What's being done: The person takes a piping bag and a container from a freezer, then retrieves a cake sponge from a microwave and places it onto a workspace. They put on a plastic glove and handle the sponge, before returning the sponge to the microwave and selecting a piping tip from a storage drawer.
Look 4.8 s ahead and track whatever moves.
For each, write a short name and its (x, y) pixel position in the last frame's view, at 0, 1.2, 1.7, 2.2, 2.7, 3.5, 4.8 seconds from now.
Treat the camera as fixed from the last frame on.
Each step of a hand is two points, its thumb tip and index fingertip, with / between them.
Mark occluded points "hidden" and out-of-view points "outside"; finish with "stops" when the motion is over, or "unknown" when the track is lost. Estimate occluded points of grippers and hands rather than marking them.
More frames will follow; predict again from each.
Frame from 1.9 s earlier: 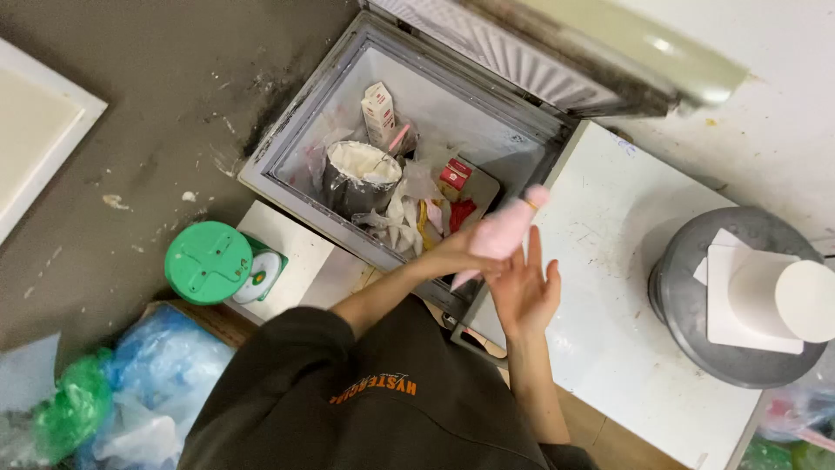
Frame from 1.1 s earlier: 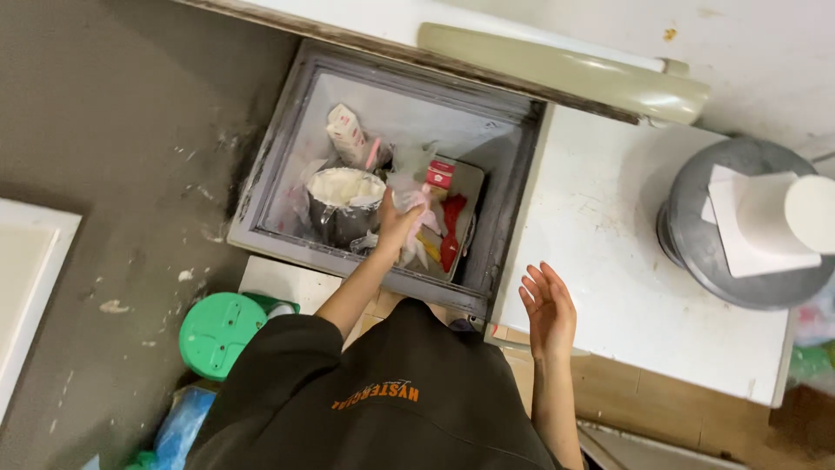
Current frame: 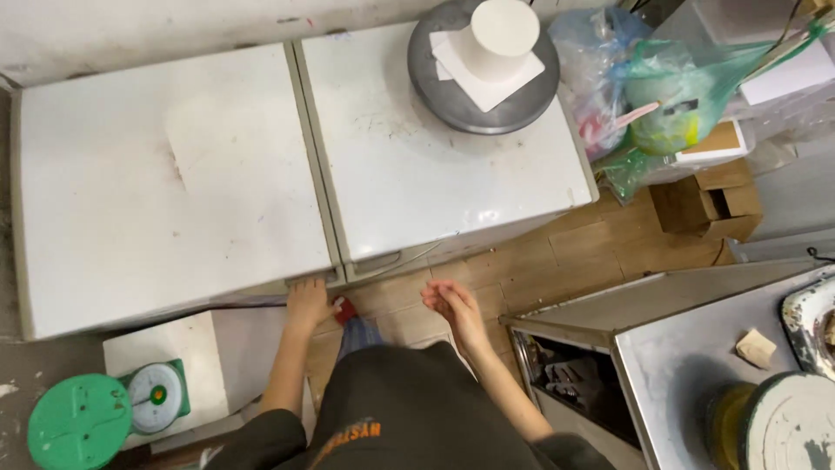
white chest freezer lid: (170, 189) (323, 139) stops
left hand: (342, 308)/(321, 285) (514, 238)/(510, 212) (692, 241)/(691, 232) outside outside outside outside
right hand: (445, 289)/(433, 285) (605, 248)/(599, 240) (754, 267)/(741, 263) outside outside outside outside

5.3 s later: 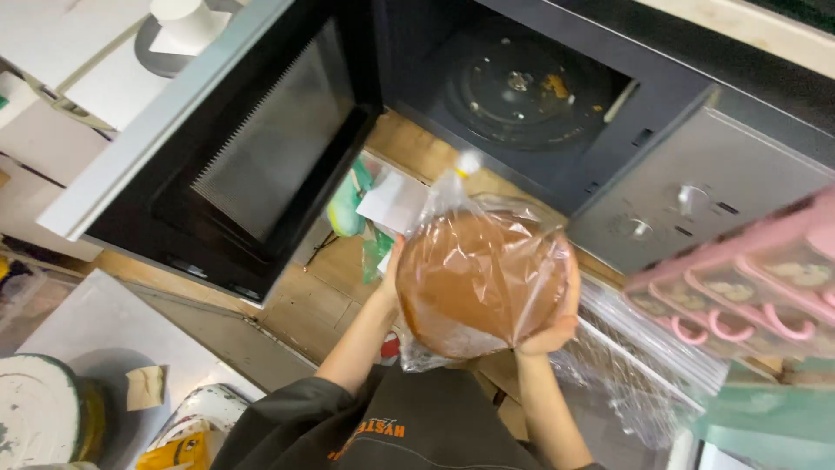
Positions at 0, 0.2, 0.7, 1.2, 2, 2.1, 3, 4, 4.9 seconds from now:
black microwave door: (241, 150) (241, 150) (241, 150) (241, 150) (445, 100) (436, 92) (208, 31) hidden hidden
brown sponge cake in a clear bag: (480, 281) (462, 303) (508, 349) (568, 398) (547, 394) (529, 375) (163, 231) outside outside
grey turntable with white cake dummy: (187, 37) (187, 37) (187, 37) (187, 37) (187, 37) (187, 37) (187, 37) (187, 37) outside
yellow rubber band: (462, 172) (452, 196) (479, 252) (591, 286) (576, 293) (548, 268) (81, 189) hidden hidden
left hand: (401, 233)/(433, 226) (377, 262)/(404, 243) (443, 398)/(467, 311) (293, 403)/(240, 345) (527, 177)/(526, 156) (517, 174)/(510, 142) (29, 169)/(92, 169) outside outside
right hand: (573, 315)/(565, 250) (575, 347)/(548, 280) (605, 350)/(568, 305) (592, 414)/(557, 349) (578, 379)/(538, 337) (557, 361)/(515, 326) (197, 217)/(170, 233) (128, 23)/(136, 34) outside

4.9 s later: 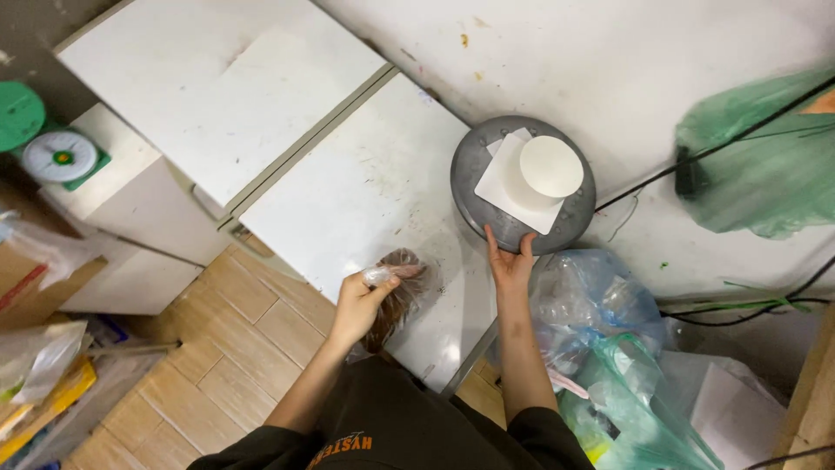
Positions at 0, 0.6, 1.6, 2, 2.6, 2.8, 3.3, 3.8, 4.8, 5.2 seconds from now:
brown sponge cake in a clear bag: (391, 303) (403, 274) (411, 288) (409, 285) (416, 279) (414, 274) (405, 257) (412, 259) (409, 265) (413, 273)
yellow rubber band: hidden hidden hidden (438, 255) (432, 245) (424, 245) (409, 218) (409, 219) (419, 174) (415, 190)
left hand: (398, 276)/(411, 268) (433, 259)/(453, 226) (469, 275)/(459, 267) (436, 257)/(444, 252) (432, 254)/(433, 250) (418, 259)/(420, 256) (423, 228)/(409, 228) (426, 230)/(408, 233) (442, 213)/(437, 188) (431, 220)/(430, 209)
right hand: (535, 232)/(518, 220) (416, 273)/(444, 242) (428, 267)/(452, 267) (437, 273)/(442, 276) (438, 266)/(446, 259) (437, 267)/(442, 257) (418, 253)/(422, 239) (418, 265)/(417, 261) (426, 251)/(433, 251) (439, 258)/(441, 259)

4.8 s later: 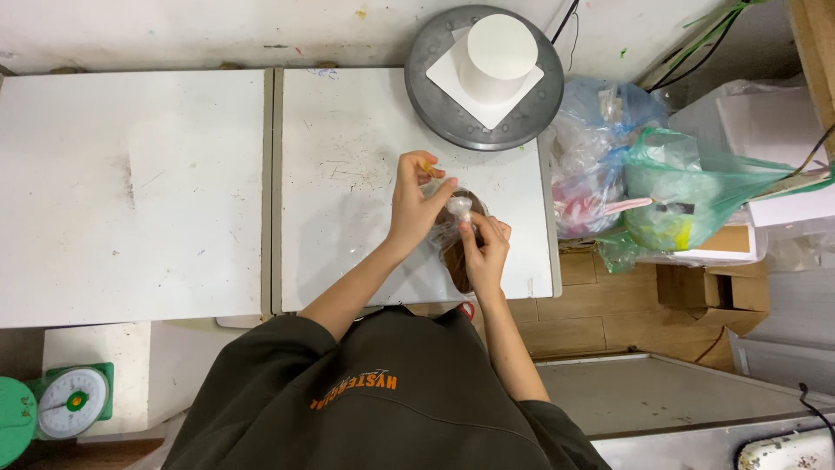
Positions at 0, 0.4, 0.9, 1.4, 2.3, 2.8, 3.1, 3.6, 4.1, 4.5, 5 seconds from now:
brown sponge cake in a clear bag: (459, 245) (465, 248) (461, 252) (455, 239) (482, 230) (442, 230) (480, 214) (517, 212) (509, 213) stops
yellow rubber band: (429, 170) (438, 187) (468, 212) (444, 177) (211, 242) (210, 261) stops
left hand: (453, 182)/(432, 165) (450, 195)/(443, 188) (460, 209)/(456, 204) (452, 166)/(446, 166) (220, 235)/(195, 220) (395, 229)/(437, 230) (450, 219)/(466, 221) (570, 263)/(569, 240) (652, 269)/(656, 253) (672, 280)/(672, 265) (654, 303)/(659, 292)
right hand: (461, 223)/(466, 218) (475, 218)/(474, 217) (466, 224)/(471, 217) (456, 242)/(456, 233) (512, 203)/(507, 197) (455, 295)/(436, 288) (519, 311)/(507, 279) (744, 236)/(744, 237) outside outside outside

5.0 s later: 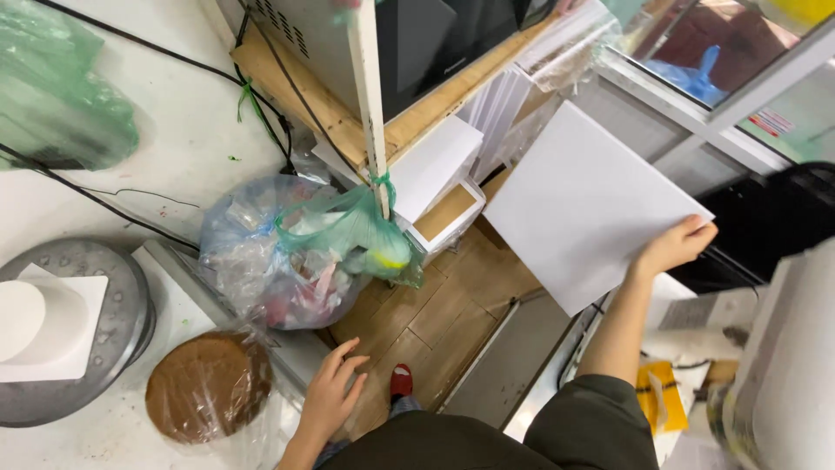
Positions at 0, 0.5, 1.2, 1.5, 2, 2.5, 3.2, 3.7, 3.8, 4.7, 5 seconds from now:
brown sponge cake in a clear bag: (209, 386) (209, 386) (209, 386) (234, 361) (239, 378) (235, 382) (231, 400) stops
white square cake board: (594, 206) (362, 318) outside outside outside stops
clear plastic glove: hidden hidden hidden hidden hidden hidden hidden (329, 161) (318, 167) (298, 451) outside
left hand: (363, 374)/(363, 359) outside/(263, 462) outside outside (200, 459)/(205, 459) outside/(239, 468) (217, 463)/(208, 431) (257, 448)/(238, 424) (262, 441)/(249, 415) (180, 468)/(164, 438) outside
right hand: (702, 215)/(693, 219) (491, 322)/(499, 297) outside/(254, 455) (271, 463)/(283, 441) outside/(301, 467) outside/(256, 432) (335, 281)/(344, 254) (338, 155)/(345, 153) (339, 148)/(341, 151) (340, 422)/(344, 420) outside

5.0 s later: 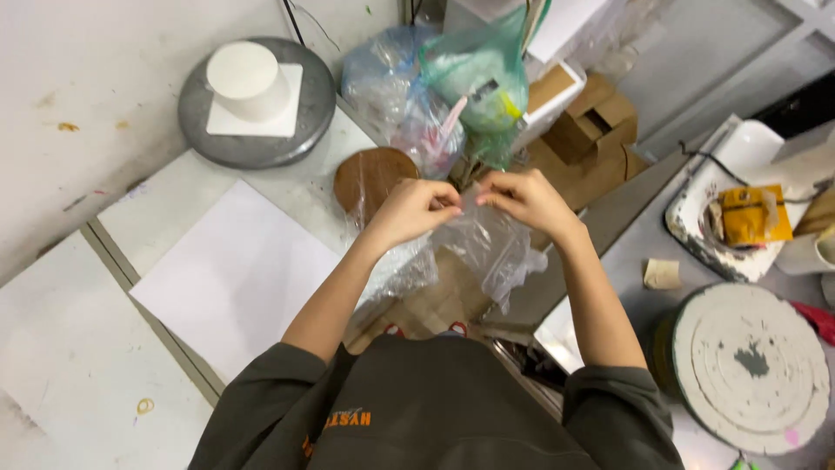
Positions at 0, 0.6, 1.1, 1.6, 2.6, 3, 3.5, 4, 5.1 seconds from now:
clear plastic glove: (493, 245) (486, 252) (485, 286) (492, 274) (366, 322) (340, 348) (346, 325) (374, 261) (357, 214)
left hand: (460, 212)/(458, 202) (487, 273)/(474, 264) (489, 316)/(488, 299) (451, 267)/(472, 238) (316, 290)/(320, 248) (353, 303)/(318, 274) (354, 283)/(350, 278) (396, 240)/(398, 232) (367, 169)/(330, 158)
right hand: (480, 201)/(480, 191) (487, 285)/(495, 282) (503, 297)/(514, 299) (485, 348)/(498, 348) (438, 402)/(446, 395) (409, 321)/(411, 272) (404, 251)/(405, 248) (388, 270)/(396, 270) (400, 128)/(402, 134)

